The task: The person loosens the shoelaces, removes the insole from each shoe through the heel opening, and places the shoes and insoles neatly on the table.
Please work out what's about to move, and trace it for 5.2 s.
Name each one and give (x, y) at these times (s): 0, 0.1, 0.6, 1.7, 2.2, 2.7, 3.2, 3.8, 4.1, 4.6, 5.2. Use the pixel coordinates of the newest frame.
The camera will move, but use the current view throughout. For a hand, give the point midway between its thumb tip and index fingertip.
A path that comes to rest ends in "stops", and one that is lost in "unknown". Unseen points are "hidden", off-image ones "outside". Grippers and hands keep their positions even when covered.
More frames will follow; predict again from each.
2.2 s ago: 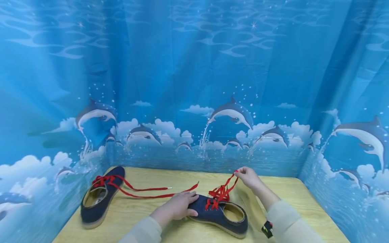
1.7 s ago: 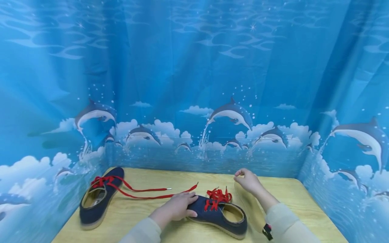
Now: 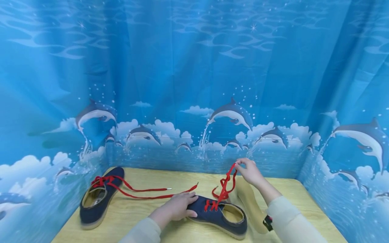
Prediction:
red shoelace: (224, 189) (225, 186) (232, 181) (230, 192) (226, 194) (224, 199) stops
right hand: (235, 166) (238, 162) (256, 149) (263, 147) (245, 163) (244, 167) (240, 173) (236, 186) (233, 193) (232, 204) (232, 209)

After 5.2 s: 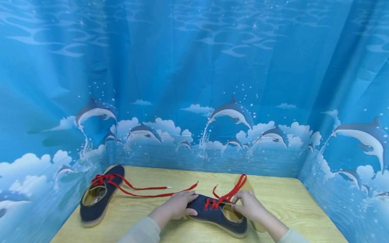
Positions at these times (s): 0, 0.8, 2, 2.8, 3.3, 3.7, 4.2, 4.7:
navy canvas shoe: (217, 215) (216, 215) (216, 215) (213, 214) (211, 213) stops
left hand: (199, 205) (199, 201) (196, 193) (199, 189) (201, 188) unknown
right hand: (232, 207) (233, 214) (228, 214) (224, 219) (222, 220) (220, 220) (218, 220) (216, 212)

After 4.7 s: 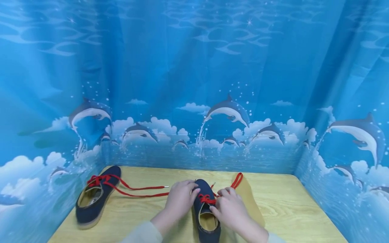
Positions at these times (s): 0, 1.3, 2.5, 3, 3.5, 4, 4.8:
left hand: (199, 189) (193, 204) (197, 197) (190, 196) (186, 199) (190, 201) (189, 189)
right hand: (214, 211) (220, 207) (212, 202) (219, 199) (222, 201) (218, 200) (215, 205)

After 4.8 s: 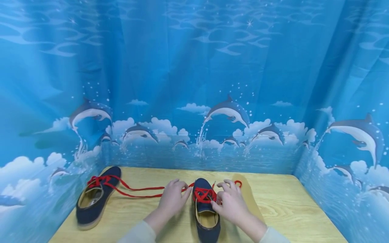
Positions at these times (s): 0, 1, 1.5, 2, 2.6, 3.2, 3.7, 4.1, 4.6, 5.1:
left hand: (190, 189) (201, 187) (198, 189) (196, 189) (195, 188) (192, 194) (193, 192) (191, 196) (188, 199) (188, 200)
right hand: (216, 205) (219, 213) (222, 210) (225, 208) (229, 211) (228, 205) (234, 207) (232, 204) (229, 200) (228, 199)

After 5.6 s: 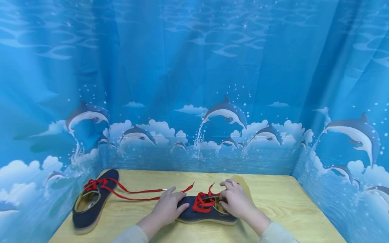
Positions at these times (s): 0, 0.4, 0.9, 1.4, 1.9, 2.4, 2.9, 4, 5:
tan insole: (220, 207) (220, 207) (220, 207) (220, 207) (222, 207) (222, 201) (223, 201) (236, 194) (253, 188)
right hand: (220, 204) (218, 207) (220, 208) (217, 209) (216, 204) (221, 195) (220, 194) (237, 186) (259, 181)

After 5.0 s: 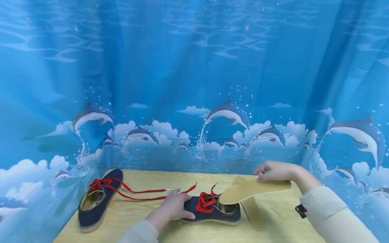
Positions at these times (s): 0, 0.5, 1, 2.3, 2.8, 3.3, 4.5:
tan insole: (255, 188) (266, 181) (271, 182) hidden hidden (274, 202) (274, 202)
right hand: (261, 181) (271, 178) (282, 181) unknown

